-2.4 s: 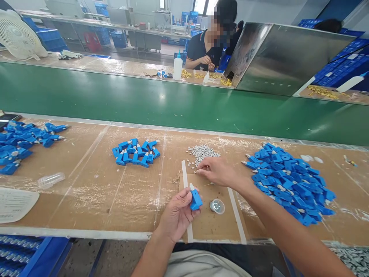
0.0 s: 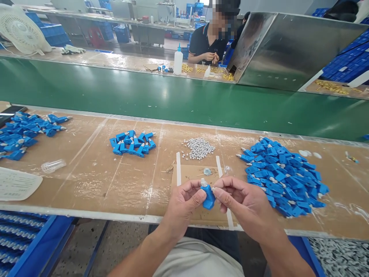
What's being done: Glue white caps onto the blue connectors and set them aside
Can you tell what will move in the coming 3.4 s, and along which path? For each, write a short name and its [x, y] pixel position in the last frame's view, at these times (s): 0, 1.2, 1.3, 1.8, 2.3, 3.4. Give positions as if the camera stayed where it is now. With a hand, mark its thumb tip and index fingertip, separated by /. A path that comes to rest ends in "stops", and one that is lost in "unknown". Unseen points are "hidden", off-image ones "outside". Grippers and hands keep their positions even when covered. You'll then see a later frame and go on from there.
blue connector with white tip: [208, 195] [210, 186] [209, 185] [206, 183] [204, 181] [205, 188]
left hand: [206, 191]/[207, 187] [208, 181]/[212, 177] [208, 179]/[211, 177] [206, 177]/[210, 176] [206, 177]/[208, 172] [210, 181]/[216, 183]
right hand: [214, 190]/[212, 195] [216, 177]/[214, 181] [216, 176]/[213, 180] [211, 178]/[209, 182] [209, 176]/[210, 181] [211, 183]/[204, 178]

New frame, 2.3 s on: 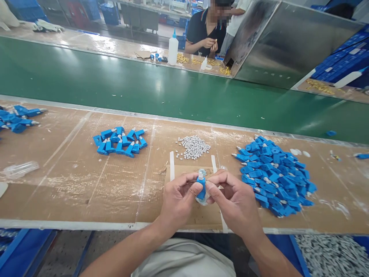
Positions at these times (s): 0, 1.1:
blue connector with white tip: [201, 188] [202, 198]
left hand: [203, 184]/[205, 177] [209, 193]/[215, 193]
right hand: [207, 182]/[207, 187] [209, 192]/[202, 185]

